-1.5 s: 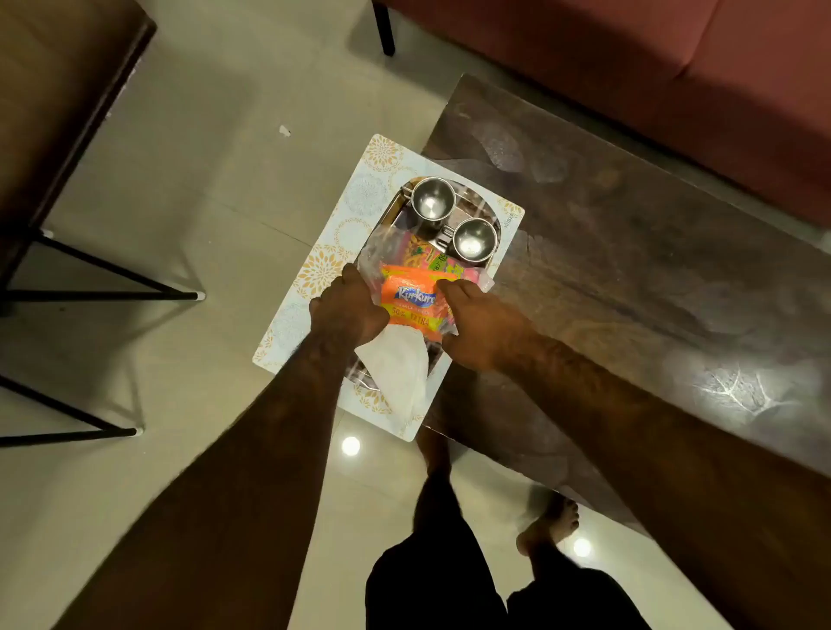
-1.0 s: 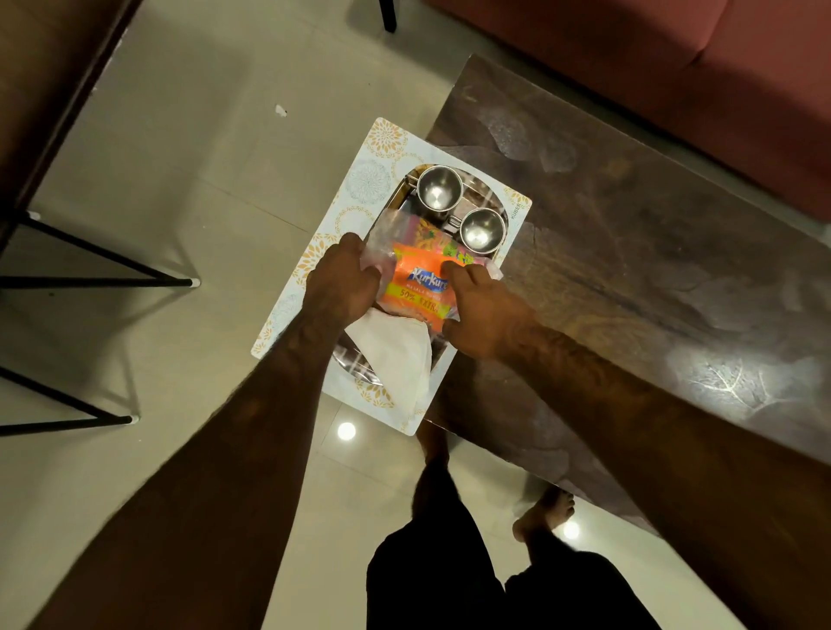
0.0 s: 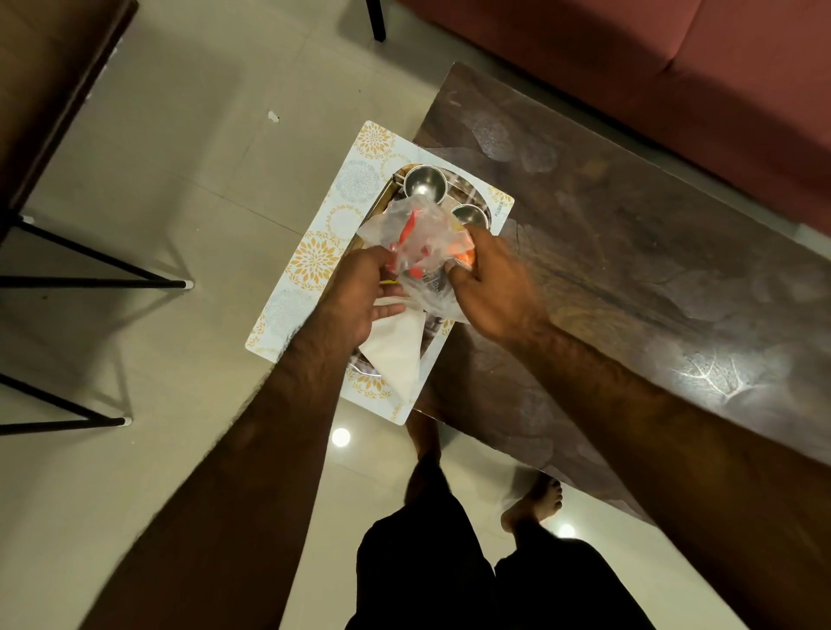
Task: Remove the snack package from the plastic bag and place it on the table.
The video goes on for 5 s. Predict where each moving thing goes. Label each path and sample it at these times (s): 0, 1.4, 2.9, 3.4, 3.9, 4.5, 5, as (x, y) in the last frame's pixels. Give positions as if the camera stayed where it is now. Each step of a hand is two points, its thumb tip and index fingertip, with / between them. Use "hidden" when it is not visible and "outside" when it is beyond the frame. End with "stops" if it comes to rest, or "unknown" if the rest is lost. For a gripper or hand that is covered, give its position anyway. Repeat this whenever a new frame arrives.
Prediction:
clear plastic bag with red rim: (418, 253) (449, 250) (477, 263) (475, 246) (462, 206) (479, 195) (446, 238)
orange Kurkure snack packet: (454, 253) (479, 283) (454, 263) (446, 231) (439, 260) (499, 285) (648, 266)
left hand: (393, 261)/(406, 262) (378, 238)/(409, 231) (433, 302)/(432, 194) (434, 273)/(421, 178) (421, 223)/(418, 177) (447, 202)/(415, 173) (403, 238)/(385, 174)
right hand: (449, 260)/(455, 225) (524, 216)/(529, 197) (443, 268)/(461, 249) (440, 252)/(456, 233) (423, 274)/(408, 255) (477, 268)/(475, 247) (601, 279)/(611, 249)

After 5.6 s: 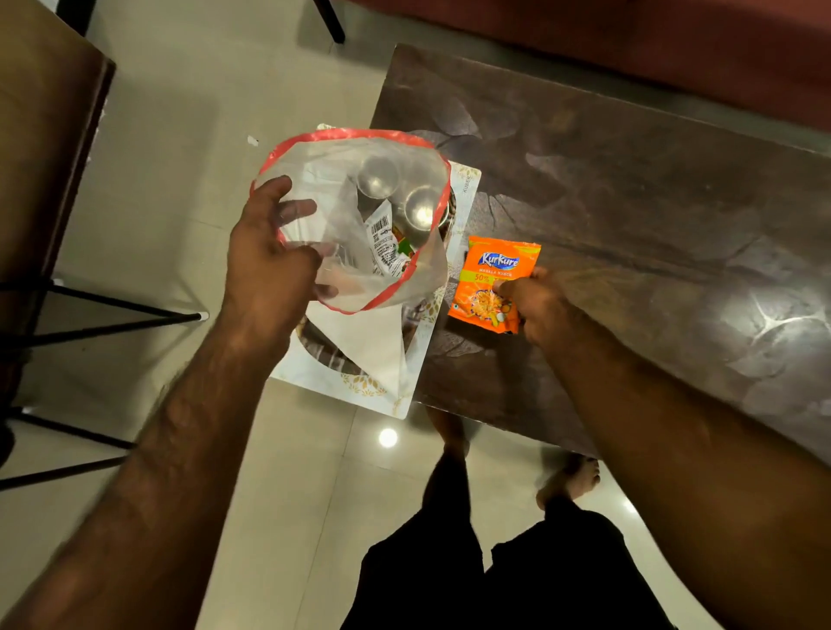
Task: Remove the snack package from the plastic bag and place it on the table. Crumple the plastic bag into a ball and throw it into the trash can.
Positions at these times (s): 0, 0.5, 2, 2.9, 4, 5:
clear plastic bag with red rim: (357, 221) (368, 212) (395, 286) (364, 227) (350, 231) (361, 254)
pink Tedhe Medhe snack packet: (387, 244) (389, 241) (401, 290) (396, 266) (549, 318) (459, 354)
left hand: (321, 251)/(286, 181) (340, 254)/(296, 177) (364, 312)/(336, 213) (354, 283)/(325, 209) (291, 286)/(261, 204) (277, 300)/(258, 212)
right hand: (492, 289)/(500, 278) (527, 284)/(526, 254) (366, 265)/(366, 267) (393, 249)/(373, 262) (539, 325)/(531, 318) (489, 316)/(512, 304)

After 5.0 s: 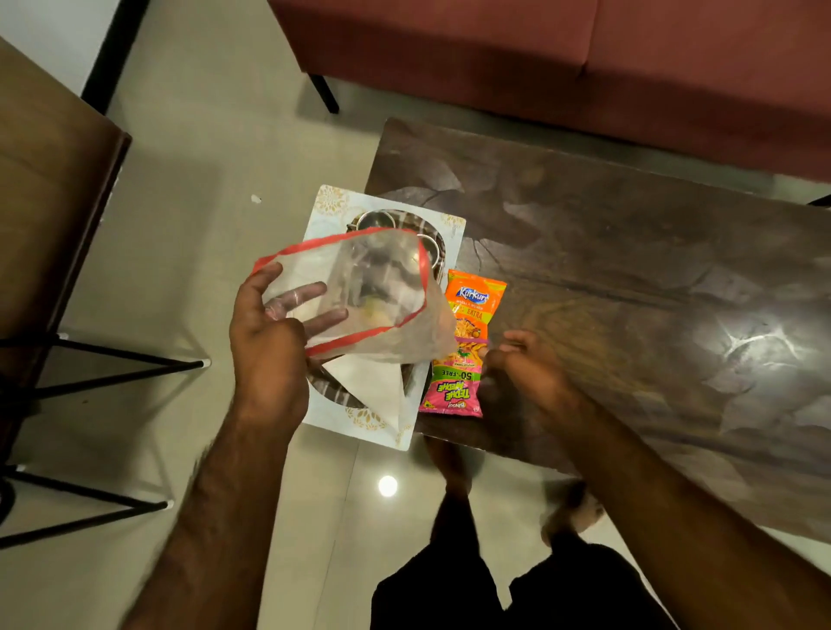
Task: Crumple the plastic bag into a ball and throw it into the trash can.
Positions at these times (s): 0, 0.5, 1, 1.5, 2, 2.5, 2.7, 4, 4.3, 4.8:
clear plastic bag with red rim: (367, 296) (467, 334) (580, 325) (721, 370) (809, 356) outside outside outside outside outside
left hand: (297, 338)/(282, 265) (477, 273)/(449, 257) (624, 345)/(631, 293) outside outside outside outside outside outside outside
right hand: (480, 346)/(499, 335) (515, 296)/(486, 287) (700, 333)/(696, 305) outside outside outside outside outside outside outside

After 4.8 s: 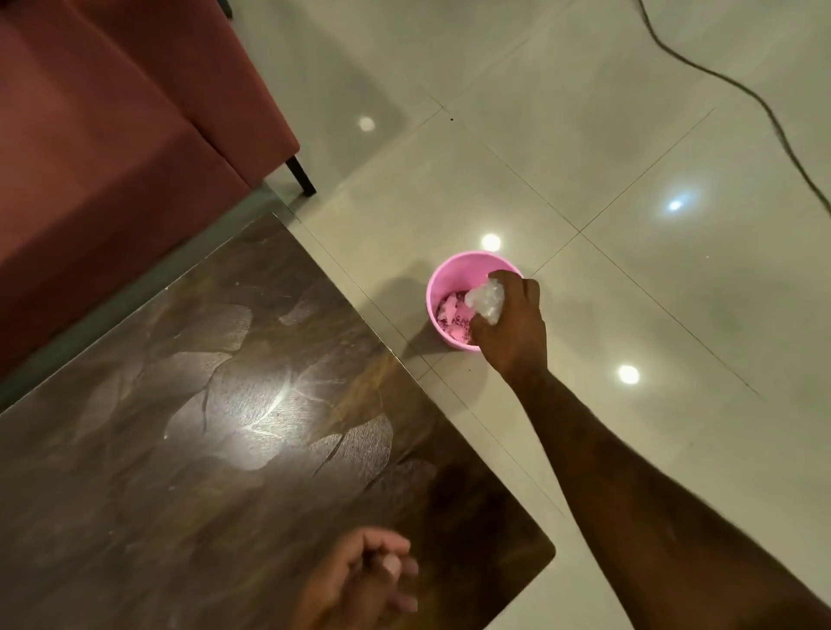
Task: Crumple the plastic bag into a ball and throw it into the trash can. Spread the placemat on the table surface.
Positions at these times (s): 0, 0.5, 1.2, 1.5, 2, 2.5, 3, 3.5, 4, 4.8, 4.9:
clear plastic bag with red rim: (486, 300) (467, 314) (467, 314) (467, 314) hidden hidden hidden hidden hidden hidden hidden
left hand: (393, 569)/(405, 571) (408, 559)/(425, 557) outside outside outside outside outside outside outside outside outside
right hand: (473, 325)/(494, 282) (470, 342)/(496, 286) (246, 613)/(242, 492) outside outside outside outside outside outside outside outside

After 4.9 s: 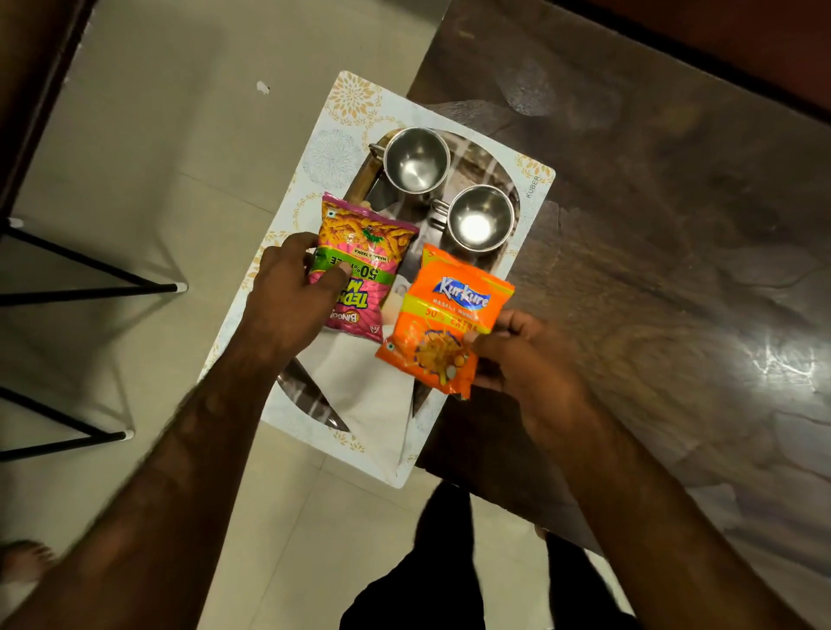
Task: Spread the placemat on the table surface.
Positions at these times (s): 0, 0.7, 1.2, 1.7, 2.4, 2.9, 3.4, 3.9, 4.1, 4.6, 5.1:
orange Kurkure snack packet: (445, 321) (435, 315) (432, 321) (443, 327) (469, 325) stops
pink Tedhe Medhe snack packet: (358, 266) (359, 266) (358, 273) (357, 276) (385, 267) (381, 266) (392, 262) stops
white floral placemat: (370, 279) (370, 279) (370, 279) (344, 276) (265, 268) (168, 258) outside (123, 255) (379, 282) (797, 349) outside
oval steel tray: (399, 279) (394, 280) (399, 290) (407, 297) (434, 299) (434, 296) (413, 239) stops
left hand: (346, 263)/(329, 244) (318, 232)/(340, 250) (326, 240)/(343, 259) (293, 270)/(262, 247) unknown
right hand: (466, 336)/(466, 320) (433, 303)/(442, 292) (420, 318)/(426, 295) (431, 325)/(435, 296) (455, 324)/(455, 297) (447, 321)/(456, 303) (544, 364)/(552, 329) unknown

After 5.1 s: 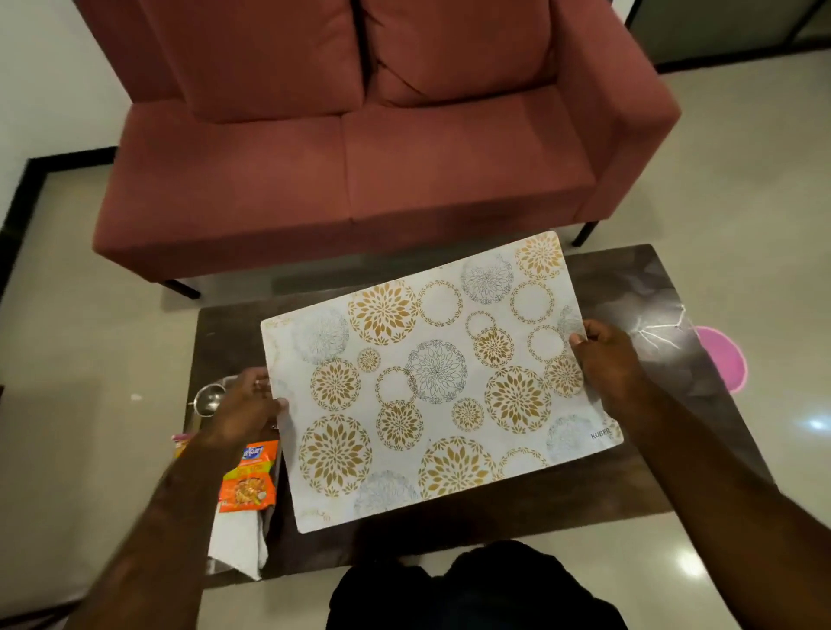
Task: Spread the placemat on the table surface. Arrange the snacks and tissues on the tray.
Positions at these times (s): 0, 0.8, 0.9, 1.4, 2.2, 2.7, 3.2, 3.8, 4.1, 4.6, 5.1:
orange Kurkure snack packet: (249, 475) (249, 475) (249, 475) (249, 475) (249, 475) (249, 475) (249, 475) (249, 475) (258, 465) (268, 467) (322, 464)
pink Tedhe Medhe snack packet: (182, 444) (182, 444) (182, 444) (182, 444) (182, 444) (182, 444) (182, 444) (182, 444) (197, 462) (203, 462) (252, 465)
white floral placemat: (435, 381) (513, 363) (512, 360) (508, 351) (509, 347) (522, 340) stops
oval steel tray: (231, 461) (231, 461) (231, 461) (231, 461) (231, 461) (231, 461) (231, 461) (250, 461) (256, 461) (267, 463) (315, 461)
white plastic basket: (273, 500) (273, 500) (273, 500) (273, 500) (273, 500) (273, 500) (273, 500) (273, 500) (273, 500) (273, 500) (217, 478)
left hand: (291, 399)/(286, 377) (424, 346)/(417, 329) (424, 343)/(418, 326) (433, 343)/(417, 324) (481, 372)/(463, 328) (450, 379)/(438, 346) (331, 433)/(329, 416) (158, 491)/(169, 478) (176, 490)/(186, 487) (189, 486)/(190, 482) (176, 502)/(178, 491)
right hand: (580, 334)/(564, 329) (624, 332)/(616, 334) (619, 330)/(611, 331) (613, 319)/(608, 311) (566, 342)/(583, 314) (521, 368)/(525, 338) (381, 446)/(366, 429) (278, 474)/(271, 467) (278, 471)/(265, 468) (285, 461)/(272, 462) (328, 459)/(317, 461)

